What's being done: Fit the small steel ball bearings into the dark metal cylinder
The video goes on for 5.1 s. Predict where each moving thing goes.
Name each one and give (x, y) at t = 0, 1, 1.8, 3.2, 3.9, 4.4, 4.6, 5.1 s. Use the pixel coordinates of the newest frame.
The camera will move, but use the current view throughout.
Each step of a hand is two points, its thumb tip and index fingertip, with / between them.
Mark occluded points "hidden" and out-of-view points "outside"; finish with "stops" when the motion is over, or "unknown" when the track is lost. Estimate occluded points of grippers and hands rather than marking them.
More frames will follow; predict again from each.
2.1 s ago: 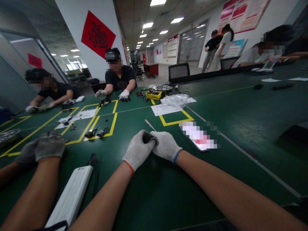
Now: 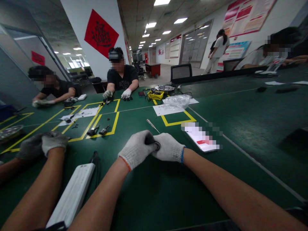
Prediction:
dark metal cylinder: (157, 146) (158, 143) (159, 136) (157, 138) (156, 138) (156, 139) (157, 139) (154, 140)
left hand: (156, 146)/(152, 145) (156, 144)/(154, 142) (142, 141)/(145, 138) (154, 138)/(157, 137) (154, 138)/(155, 140) (154, 139)/(153, 141) (154, 140)/(154, 140) (152, 141)/(153, 141)
right hand: (150, 151)/(152, 150) (149, 150)/(152, 150) (150, 136)/(151, 133) (149, 140)/(150, 139) (151, 140)/(150, 140) (150, 140)/(152, 142) (151, 140)/(151, 141) (149, 140)/(150, 143)

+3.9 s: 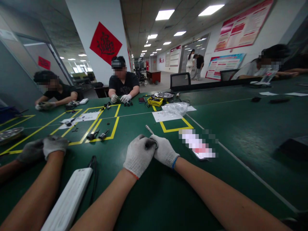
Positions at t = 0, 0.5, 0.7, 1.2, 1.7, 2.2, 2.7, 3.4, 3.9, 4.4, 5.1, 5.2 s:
dark metal cylinder: (154, 144) (154, 145) (155, 145) (152, 146) (153, 148) (152, 143) (157, 141) (159, 138) stops
left hand: (152, 144)/(153, 146) (152, 145)/(151, 147) (152, 146)/(152, 146) (150, 147)/(151, 147) (152, 150)/(153, 148) (153, 146)/(152, 146) (145, 139)/(146, 139) (146, 142)/(148, 138) stops
right hand: (149, 146)/(149, 146) (148, 146)/(150, 148) (149, 146)/(149, 147) (148, 146)/(148, 149) (148, 144)/(146, 149) (148, 143)/(145, 145) (146, 140)/(146, 140) (149, 138)/(149, 139) stops

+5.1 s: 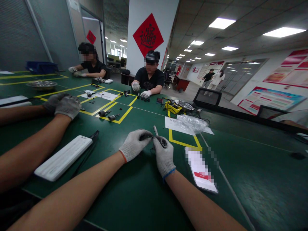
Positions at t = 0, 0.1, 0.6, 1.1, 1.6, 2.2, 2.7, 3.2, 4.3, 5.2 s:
dark metal cylinder: (163, 142) (163, 142) (163, 143) (162, 143) (157, 146) (153, 147) (151, 147) (151, 147) (155, 145) (155, 144)
left hand: (150, 138)/(153, 137) (150, 138)/(153, 137) (150, 139)/(153, 137) (149, 135)/(151, 134) (154, 148)/(156, 149) (151, 149)/(152, 149) (149, 147)/(147, 145) (146, 137)/(145, 133) (139, 151)/(141, 150) (152, 145)/(153, 143)
right hand: (152, 137)/(153, 139) (153, 137)/(153, 139) (153, 137)/(153, 139) (153, 137)/(153, 140) (149, 144)/(148, 144) (145, 146)/(146, 148) (143, 146)/(145, 148) (144, 144)/(145, 147) (147, 143)/(147, 142) (146, 144)/(147, 142)

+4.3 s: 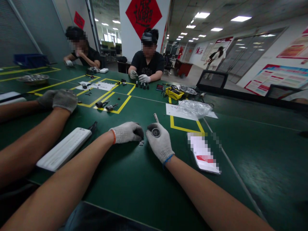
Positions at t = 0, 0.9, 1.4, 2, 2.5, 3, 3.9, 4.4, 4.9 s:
left hand: (140, 140)/(142, 139) (151, 133)/(153, 131) (152, 136)/(152, 136) (151, 135)/(151, 136) (151, 136)/(149, 129) (140, 126)/(144, 127) (139, 139)/(143, 140) (137, 143)/(142, 141) (139, 138)/(141, 138)
right hand: (147, 131)/(147, 130) (146, 132)/(147, 130) (145, 133)/(146, 135) stops

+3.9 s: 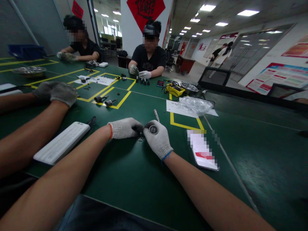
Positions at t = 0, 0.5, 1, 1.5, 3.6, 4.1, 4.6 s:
left hand: (138, 135)/(142, 135) (136, 138)/(141, 137) (138, 134)/(140, 133) (152, 132)/(151, 131) unknown

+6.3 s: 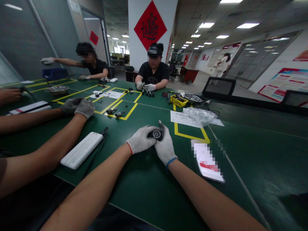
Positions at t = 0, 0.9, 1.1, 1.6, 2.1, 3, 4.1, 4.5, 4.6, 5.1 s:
dark metal cylinder: (156, 134) (152, 129) (154, 130) (141, 126) (139, 121) (139, 119) (141, 125) (140, 124) (140, 123) (140, 117)
left hand: (155, 140)/(161, 134) (154, 131)/(153, 129) (156, 132)/(155, 129) (141, 128)/(141, 122) (138, 123)/(139, 119) (140, 122)/(140, 118) (140, 129)/(139, 124) (142, 131)/(141, 129) (142, 131)/(141, 128) (142, 125)/(140, 120)
right hand: (153, 136)/(158, 124) (151, 138)/(149, 139) (151, 137)/(150, 139) (154, 133)/(152, 131) stops

